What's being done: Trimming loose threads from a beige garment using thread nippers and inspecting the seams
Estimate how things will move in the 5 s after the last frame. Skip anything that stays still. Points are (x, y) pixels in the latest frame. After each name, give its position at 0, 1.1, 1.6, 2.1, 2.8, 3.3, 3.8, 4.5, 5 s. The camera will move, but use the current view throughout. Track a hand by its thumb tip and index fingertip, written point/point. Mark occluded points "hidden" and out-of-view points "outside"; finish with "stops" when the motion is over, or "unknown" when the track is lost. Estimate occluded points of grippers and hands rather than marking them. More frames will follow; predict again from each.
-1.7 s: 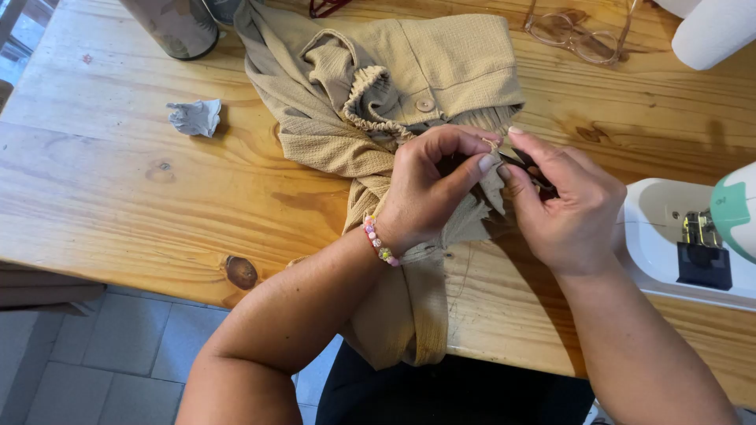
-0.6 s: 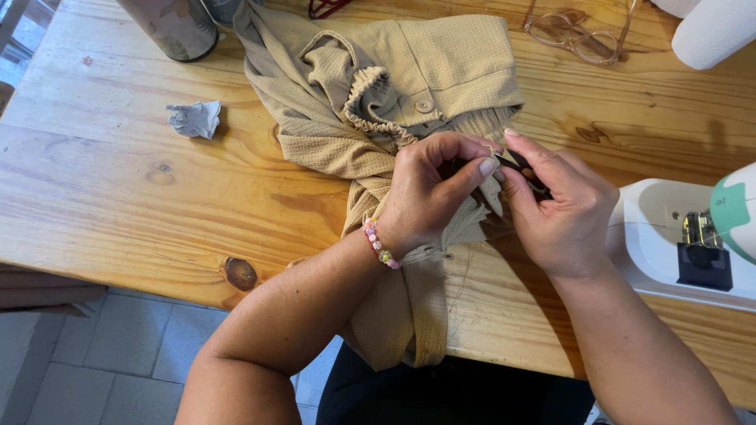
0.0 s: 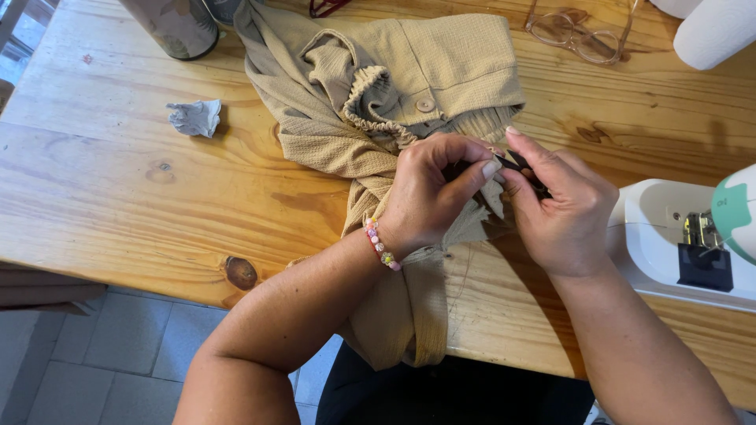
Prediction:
thread nippers: (527, 174) (528, 174) (552, 171) (552, 170) (553, 157) (531, 177) (531, 176) (526, 175) (558, 160)
right hand: (505, 165)/(515, 134) (505, 164)/(514, 139) (508, 168)/(513, 147) (513, 162)/(517, 161) (529, 155)/(544, 121) (509, 165)/(516, 142) (509, 164)/(517, 140) (507, 167)/(519, 132) (519, 167)/(522, 127)

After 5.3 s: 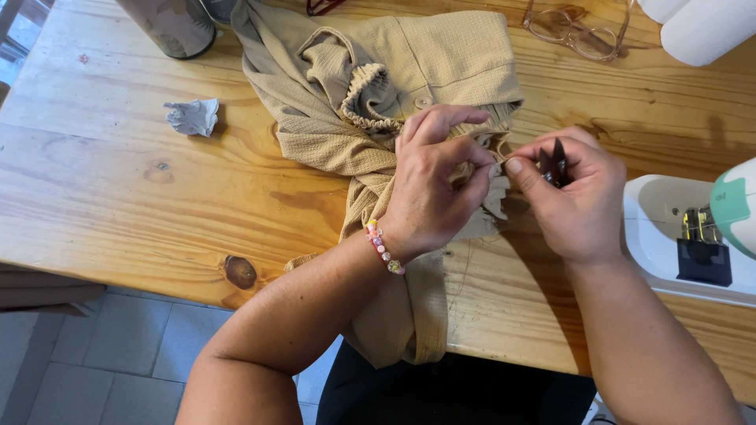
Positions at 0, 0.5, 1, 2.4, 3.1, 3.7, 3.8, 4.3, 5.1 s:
thread nippers: (554, 165) (548, 170) (536, 151) (527, 173) (527, 174) (550, 166) (547, 170) (544, 171) (529, 169)
right hand: (511, 157)/(521, 158) (507, 162)/(510, 160) (512, 159)/(523, 128) (507, 161)/(513, 135) (505, 161)/(512, 135) (505, 167)/(511, 147) (502, 162)/(510, 154) (508, 162)/(509, 160) (508, 159)/(514, 129)

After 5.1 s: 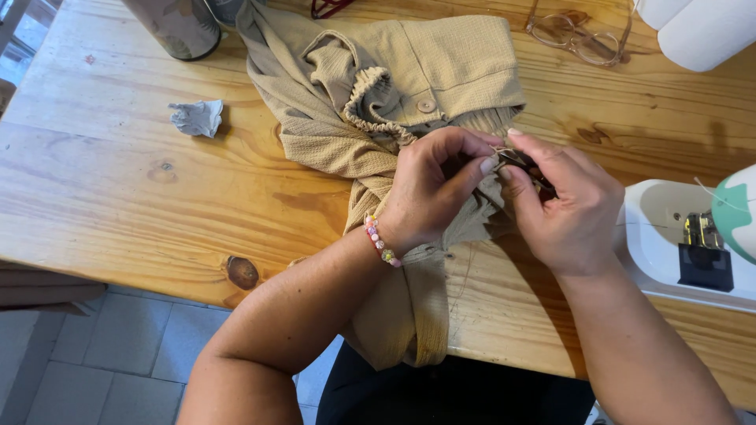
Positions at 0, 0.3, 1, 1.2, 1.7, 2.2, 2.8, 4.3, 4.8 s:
beige garment: (392, 136) (393, 137) (393, 137) (393, 137) (393, 137) (392, 136) (390, 149) (416, 200) (411, 227)
thread nippers: (532, 172) (528, 173) (525, 172) (525, 173) (545, 159) (573, 157) (594, 153) hidden (500, 282)
left hand: (493, 161)/(493, 160) (491, 161)/(494, 160) (493, 166)/(492, 168) (495, 165)/(491, 169) (496, 169)/(495, 174) (487, 167)/(489, 164) (481, 165)/(492, 163) (284, 196)/(304, 185) (429, 348)/(434, 249)
right hand: (511, 163)/(516, 133) (509, 163)/(517, 135) (509, 165)/(514, 137) (509, 166)/(515, 136) (517, 167)/(525, 117) (529, 151)/(536, 155) (540, 151)/(551, 165) (643, 185)/(596, 175) (500, 268)/(478, 256)

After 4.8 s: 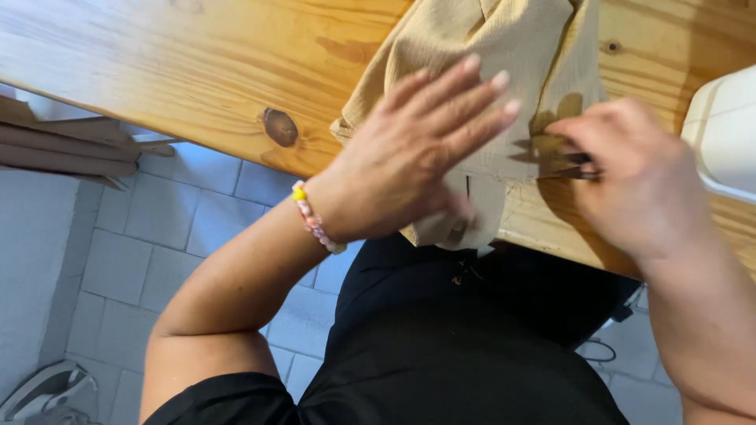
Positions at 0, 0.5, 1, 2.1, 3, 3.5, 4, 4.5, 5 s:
beige garment: (490, 77) (486, 102) (473, 104) (475, 97) (479, 96) (490, 88) (488, 85) (487, 88) (483, 80)
thread nippers: (573, 165) (622, 116) stops
left hand: (482, 223)/(515, 105) (454, 197)/(482, 117) (456, 251)/(497, 126) (462, 255)/(504, 125) (414, 111)/(441, 86) (473, 118)/(466, 128) (495, 154)/(503, 147) (496, 171)/(484, 178) (485, 155)/(487, 154)
right hand: (576, 149)/(555, 131) (620, 129)/(647, 90) (527, 213)/(513, 234) (503, 191)/(500, 198) (706, 245)/(720, 251) (601, 182)/(617, 207) (606, 163)/(574, 196) (580, 172)/(562, 199) (485, 201)/(534, 160)

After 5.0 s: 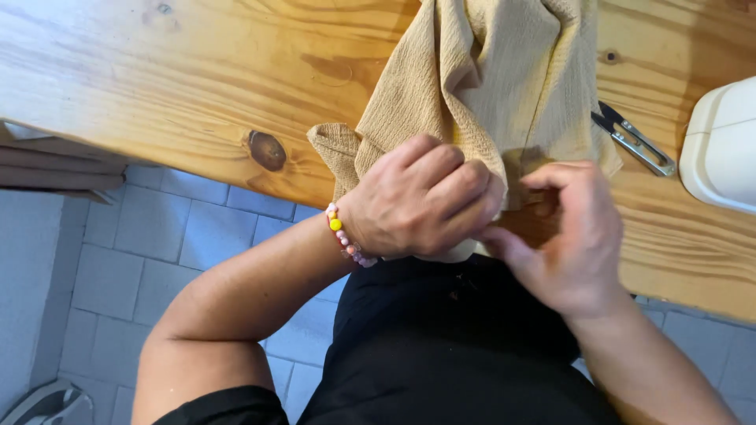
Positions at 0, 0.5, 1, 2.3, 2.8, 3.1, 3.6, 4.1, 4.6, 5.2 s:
beige garment: (484, 106) (483, 97) (491, 116) (479, 124) (476, 127) (470, 127) (478, 125) (477, 123) (480, 122) (479, 111)
left hand: (489, 188)/(489, 183) (403, 118)/(404, 125) (441, 190)/(456, 176) (456, 217)/(446, 215) (455, 217)/(461, 207) (472, 232)/(473, 223) (465, 205)/(456, 203) (491, 205)/(477, 208) (501, 213)/(498, 202) (507, 182)/(507, 181)
right hand: (486, 221)/(536, 178) (629, 179)/(603, 182) (573, 211)/(548, 215) (525, 218)/(499, 232) (496, 208)/(500, 195) (508, 200)/(513, 201) (492, 196)/(492, 202) (496, 202)/(501, 204) (513, 198)/(517, 210) (568, 178)/(571, 182)

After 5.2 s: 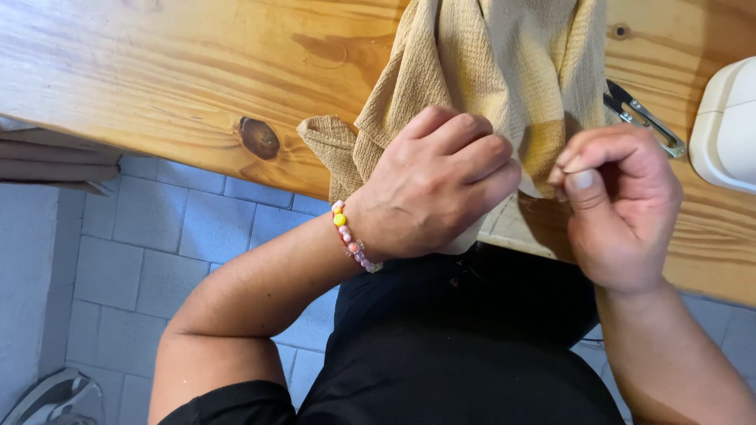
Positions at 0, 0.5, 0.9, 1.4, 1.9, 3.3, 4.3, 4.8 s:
beige garment: (478, 100) (476, 92) (482, 89) (488, 85) (488, 91) (488, 91) (492, 84) (495, 86)
left hand: (508, 174)/(508, 173) (520, 182)/(524, 171) (541, 169)/(532, 168) (535, 160)/(530, 159) (463, 118)/(473, 100) (530, 159)/(520, 159) (598, 180)/(582, 172) (561, 160)/(547, 162)
right hand: (572, 169)/(575, 173) (533, 173)/(546, 186) (582, 155)/(584, 169) (604, 151)/(616, 157) (683, 141)/(691, 150) (663, 145)/(654, 151) (666, 169)/(661, 172) (651, 165)/(663, 173)

